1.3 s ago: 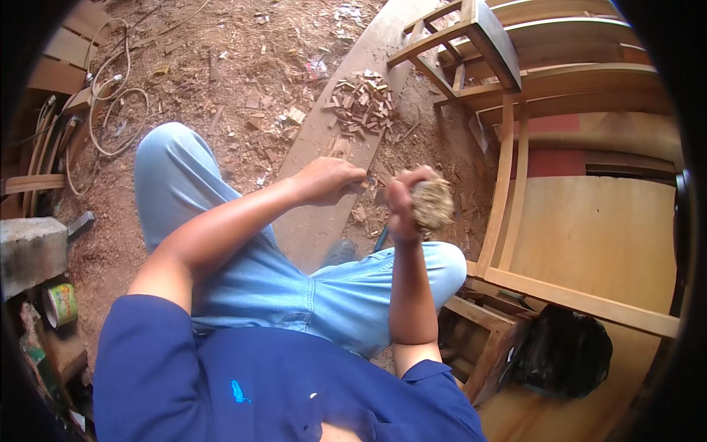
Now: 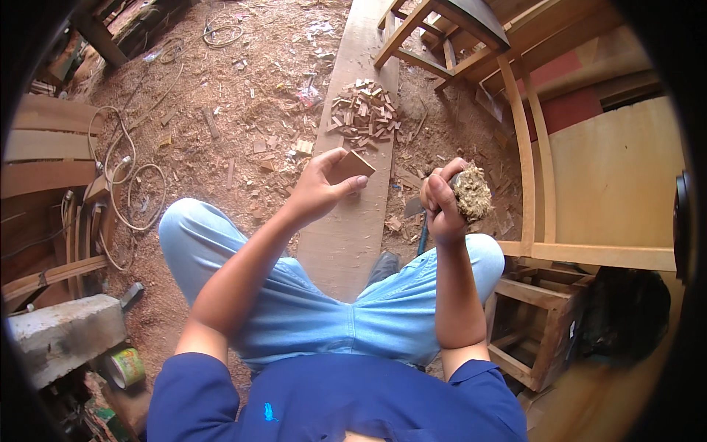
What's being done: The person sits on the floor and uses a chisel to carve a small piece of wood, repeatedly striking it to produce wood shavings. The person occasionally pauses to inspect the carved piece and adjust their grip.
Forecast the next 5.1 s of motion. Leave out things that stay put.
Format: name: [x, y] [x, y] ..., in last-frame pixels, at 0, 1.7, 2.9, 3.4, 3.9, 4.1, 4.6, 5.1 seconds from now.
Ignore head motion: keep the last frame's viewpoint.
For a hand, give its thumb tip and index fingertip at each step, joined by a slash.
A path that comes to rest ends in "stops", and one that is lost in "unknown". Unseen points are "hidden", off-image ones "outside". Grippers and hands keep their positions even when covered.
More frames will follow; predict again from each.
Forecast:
chisel with frayed wooden handle: [455, 194] [403, 187] [407, 178] [406, 179] [452, 189] [448, 190] [413, 188] [401, 186]
small flat brown wood block: [352, 168] [353, 166] [366, 165] [363, 164] [357, 212] [363, 221] [366, 230] [364, 223]
left hand: [366, 183]/[359, 171] [356, 174]/[353, 152] [362, 181]/[358, 169] [356, 177]/[353, 169] [349, 212]/[351, 204] [352, 221]/[355, 214] [358, 229]/[362, 223] [356, 220]/[361, 214]
right hand: [430, 177]/[440, 185] [367, 187]/[374, 177] [372, 178]/[378, 175] [374, 171]/[383, 178] [442, 163]/[453, 175] [438, 165]/[448, 177] [383, 174]/[396, 179] [404, 176]/[384, 157]

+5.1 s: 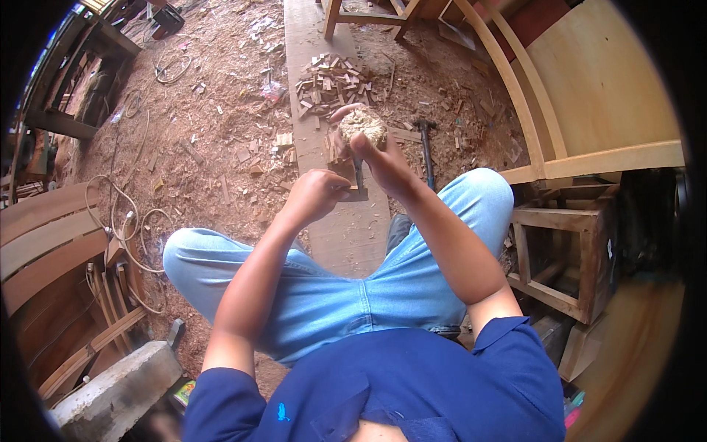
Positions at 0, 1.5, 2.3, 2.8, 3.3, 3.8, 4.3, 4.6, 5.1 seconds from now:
chisel with frayed wooden handle: [359, 146] [355, 150] [351, 152] [348, 147] [347, 150] [352, 160] [361, 173] [370, 174] [366, 188]
small flat brown wood block: [353, 193] [356, 199] [351, 202] [345, 191] [343, 193] [346, 200] [351, 210] [353, 215] [355, 226]
left hand: [344, 194]/[347, 186] [350, 199]/[351, 192] [346, 202]/[348, 195] [336, 191]/[339, 182] [335, 192]/[337, 184] [337, 201]/[337, 195] [341, 210]/[342, 203] [342, 214]/[345, 207] [347, 223]/[349, 218]
right hand: [352, 135]/[336, 123] [344, 130]/[338, 150] [339, 128]/[333, 140] [343, 127]/[335, 122] [340, 132]/[336, 123] [348, 139]/[352, 121] [364, 145]/[352, 138] [375, 144]/[362, 149] [371, 162]/[357, 169]

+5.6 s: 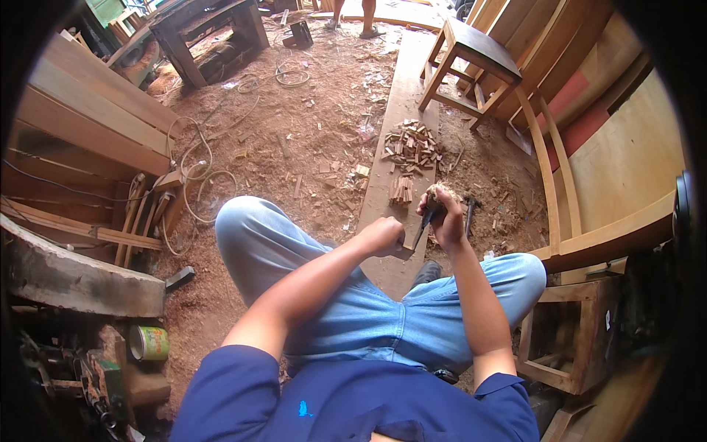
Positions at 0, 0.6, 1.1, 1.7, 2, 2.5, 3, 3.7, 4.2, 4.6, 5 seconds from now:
chisel with frayed wooden handle: [430, 210] [460, 246] [424, 209] [409, 190] [402, 199] [396, 203] [399, 201] [398, 204] [399, 201] [419, 201] [417, 200]
small flat brown wood block: [403, 252] [427, 271] [410, 245] [393, 227] [386, 235] [380, 234] [381, 235] [382, 234] [384, 232] [399, 231] [403, 231]
left hand: [396, 248]/[399, 245] [424, 265]/[425, 263] [403, 245]/[404, 243] [387, 227]/[388, 223] [380, 234]/[381, 231] [375, 240]/[375, 236] [374, 240]/[375, 238] [374, 238]/[375, 239] [378, 236]/[378, 236] [393, 233]/[393, 232] [396, 233]/[395, 233]
right hand: [439, 189]/[427, 194] [479, 228]/[467, 226] [423, 196]/[419, 196] [410, 177]/[405, 180] [404, 189]/[396, 193] [394, 197]/[386, 202] [398, 197]/[390, 200] [397, 200]/[389, 203] [399, 198]/[391, 201] [425, 196]/[416, 198] [427, 195]/[417, 198]

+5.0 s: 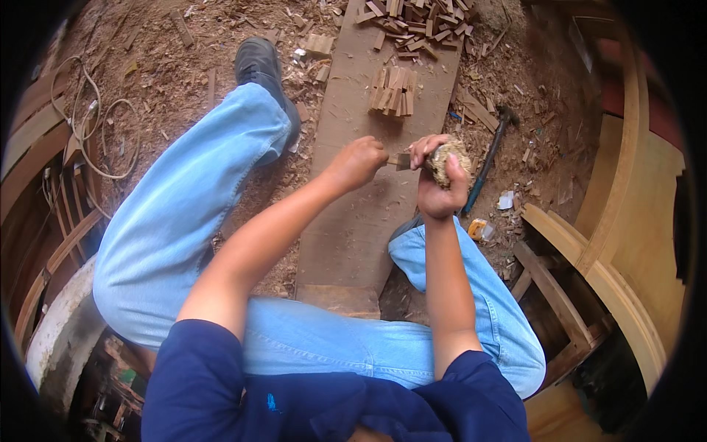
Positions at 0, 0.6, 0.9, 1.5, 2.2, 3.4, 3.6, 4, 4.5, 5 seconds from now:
chisel with frayed wooden handle: [429, 161] [423, 160] [429, 162] [424, 163] [429, 163] [434, 158] [462, 165] [434, 165] [465, 170] [422, 158]
small flat brown wood block: [391, 160] [390, 161] [391, 161] [391, 163] [390, 161] [395, 162] [409, 154] [394, 165] [386, 162] [378, 158]
left hand: [380, 163]/[378, 162] [378, 164]/[377, 163] [378, 166]/[378, 165] [374, 165]/[377, 164] [375, 165]/[380, 163] [385, 164]/[386, 160] [391, 160]/[395, 157] [378, 167]/[384, 163] [394, 161]/[397, 159] [365, 160]/[373, 155]
right hand: [452, 161]/[430, 152] [436, 157]/[417, 149] [447, 169]/[427, 157] [432, 163]/[415, 154] [438, 168]/[420, 157] [447, 157]/[425, 146] [488, 176]/[457, 154] [451, 163]/[426, 152] [489, 179]/[455, 159] [427, 153]/[408, 145]

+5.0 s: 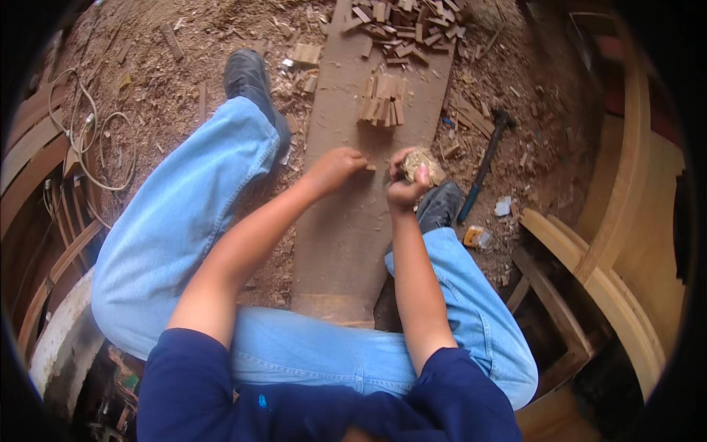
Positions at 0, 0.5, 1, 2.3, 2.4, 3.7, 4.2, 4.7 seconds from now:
chisel with frayed wooden handle: [412, 168] [412, 164] [411, 178] [395, 220] [394, 219] [406, 193] [406, 196] [401, 222]
small flat brown wood block: [369, 168] [362, 161] [315, 172] [249, 307] [251, 309] [261, 314] [263, 310] [270, 311]
left hand: [356, 170]/[364, 165] [353, 164]/[353, 160] [322, 170]/[310, 156] [223, 302]/[215, 296] [223, 301]/[216, 296] [235, 304]/[234, 300] [238, 301]/[235, 295] [249, 305]/[236, 293]
right hand: [417, 164]/[398, 155] [416, 149]/[394, 150] [421, 140]/[411, 135] [401, 197]/[421, 185] [402, 196]/[422, 184] [425, 164]/[439, 161] [427, 170]/[439, 166] [417, 198]/[430, 192]

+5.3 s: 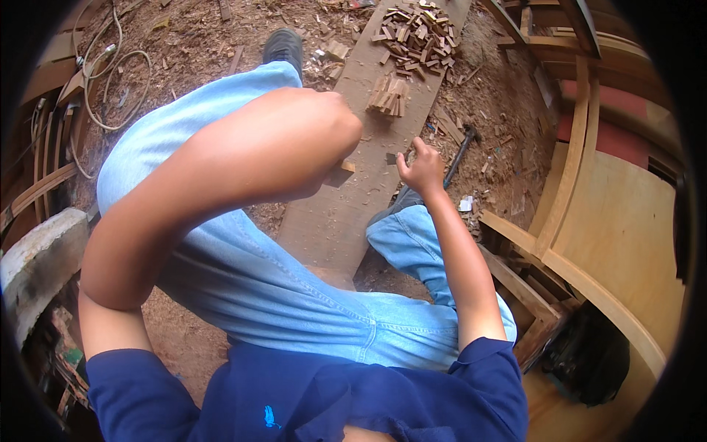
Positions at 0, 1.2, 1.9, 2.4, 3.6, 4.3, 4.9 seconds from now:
chisel with frayed wooden handle: [405, 160] [386, 183] [386, 183] [386, 183] [386, 183] [377, 187] [374, 192]
small flat brown wood block: [341, 173] [331, 177] [335, 173] [340, 175] [339, 176] [314, 143] [340, 131]
left hand: [322, 169]/[309, 159] [311, 173]/[299, 171] [321, 172]/[304, 167] [324, 175]/[311, 165] [324, 171]/[315, 161] [306, 146]/[308, 136] [338, 134]/[333, 122]
right hand: [403, 153]/[414, 148] [415, 161]/[420, 153] [428, 155]/[433, 153] [400, 113]/[408, 112] [398, 154]/[406, 153] [385, 194]/[387, 180] [374, 196]/[378, 184]

